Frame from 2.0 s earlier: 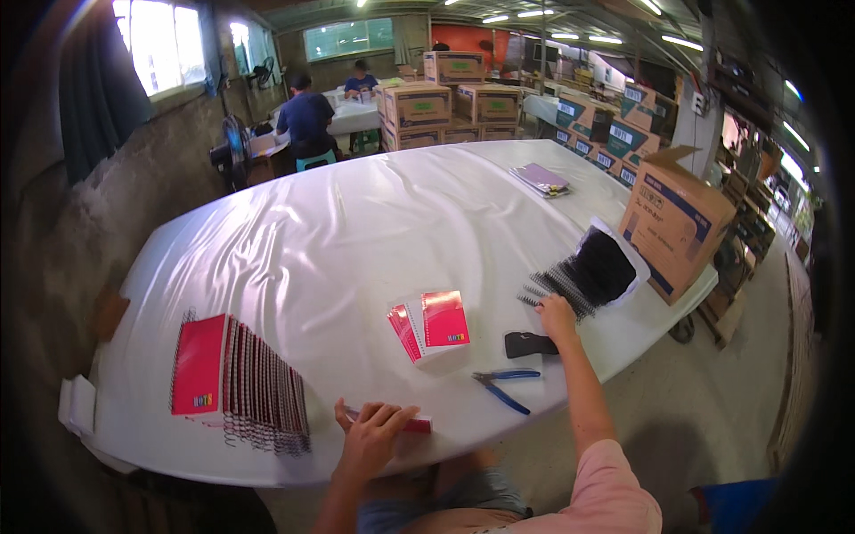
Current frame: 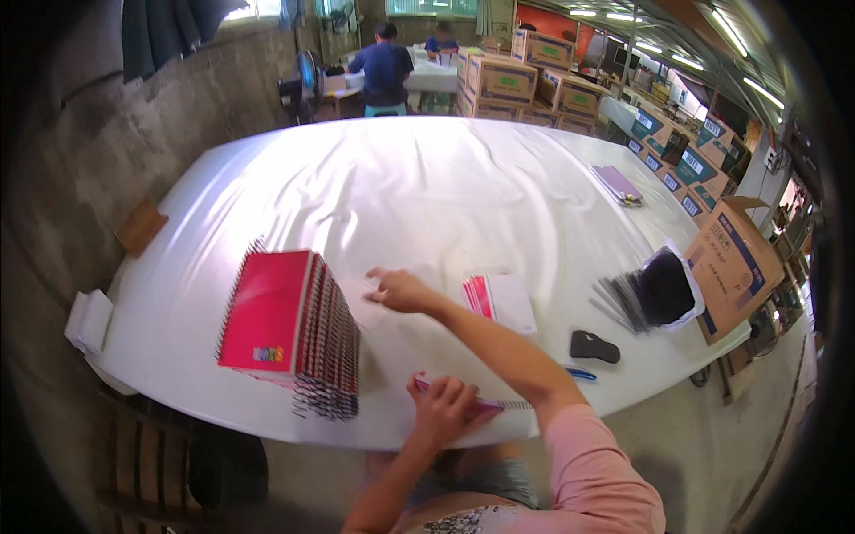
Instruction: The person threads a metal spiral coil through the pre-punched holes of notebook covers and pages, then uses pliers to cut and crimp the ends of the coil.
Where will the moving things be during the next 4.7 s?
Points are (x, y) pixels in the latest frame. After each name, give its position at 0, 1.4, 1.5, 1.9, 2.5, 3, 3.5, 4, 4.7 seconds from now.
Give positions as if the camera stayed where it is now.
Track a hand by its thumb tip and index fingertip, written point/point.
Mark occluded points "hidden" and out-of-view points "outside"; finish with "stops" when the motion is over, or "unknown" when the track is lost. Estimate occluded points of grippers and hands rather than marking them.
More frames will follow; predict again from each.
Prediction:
red notebook: (461, 398) (463, 411) (463, 410) (476, 412) (422, 383) (436, 404) (472, 411) (498, 406) (496, 398)
black spiral coil: (505, 405) (513, 426) (509, 425) (521, 430) (481, 430) (494, 428) (510, 425) (514, 414) (505, 401)
black handheld tool: (594, 347) (588, 348) (583, 345) (561, 390) (526, 420) (533, 441) (518, 399) (541, 401) (527, 348)
left hand: (491, 409)/(472, 392) (486, 417)/(460, 398) (483, 418)/(458, 397) (487, 417)/(465, 394) (467, 409)/(441, 387) (478, 411)/(453, 398) (494, 420)/(471, 399) (505, 414)/(478, 379) (504, 408)/(465, 364)
right hand: (369, 300)/(374, 282) (601, 362)/(595, 348) (600, 357)/(597, 340) (574, 383)/(564, 359) (516, 419)/(502, 402) (527, 437)/(517, 428) (524, 411)/(515, 399) (528, 395)/(517, 382) (543, 359)/(532, 339)

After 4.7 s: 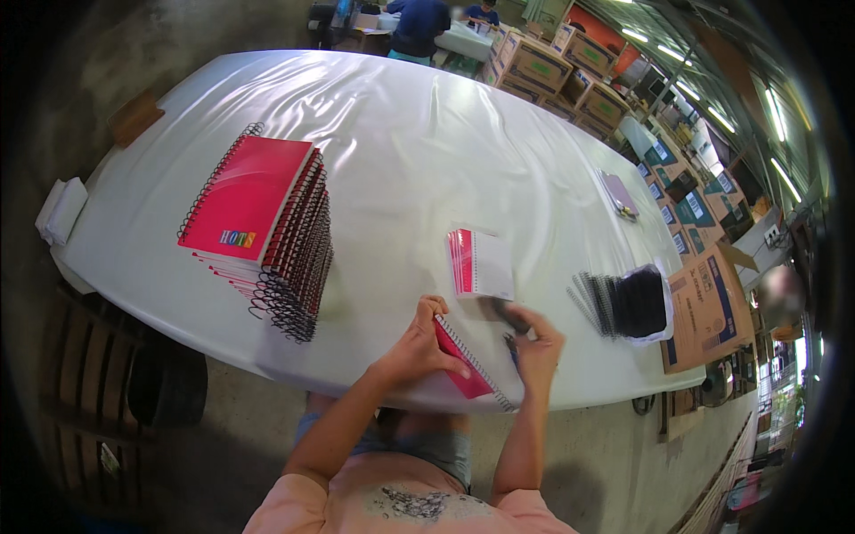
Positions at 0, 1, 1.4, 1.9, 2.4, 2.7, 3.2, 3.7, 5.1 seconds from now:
red notebook: (461, 360) (424, 344) (418, 311) (418, 313) (443, 381) (466, 275) (271, 151) (294, 203) hidden
black spiral coil: (474, 363) (453, 337) (446, 308) (447, 304) (452, 382) (512, 337) (292, 150) (213, 180) hidden
black handheld tool: (509, 315) (567, 318) (567, 318) (567, 318) (567, 318) (567, 318) (567, 318) (567, 318) hidden
blue-handled pliers: (512, 348) (472, 377) (462, 374) (448, 386) (513, 372) (513, 372) hidden hidden hidden
left hand: (469, 371)/(441, 314) (427, 333)/(413, 324) (430, 336)/(422, 329) (423, 331)/(414, 331) (413, 377)/(389, 351) (112, 323)/(125, 260) (155, 261)/(194, 190) (153, 355)/(128, 294) (598, 367)/(618, 338)
right hand: (518, 333)/(513, 309) (460, 395)/(474, 350) (451, 397)/(463, 354) (457, 407)/(443, 375) (493, 390)/(526, 354) (483, 277)/(547, 172) (281, 106)/(318, 83) (410, 187)/(432, 165) (496, 518)/(494, 517)

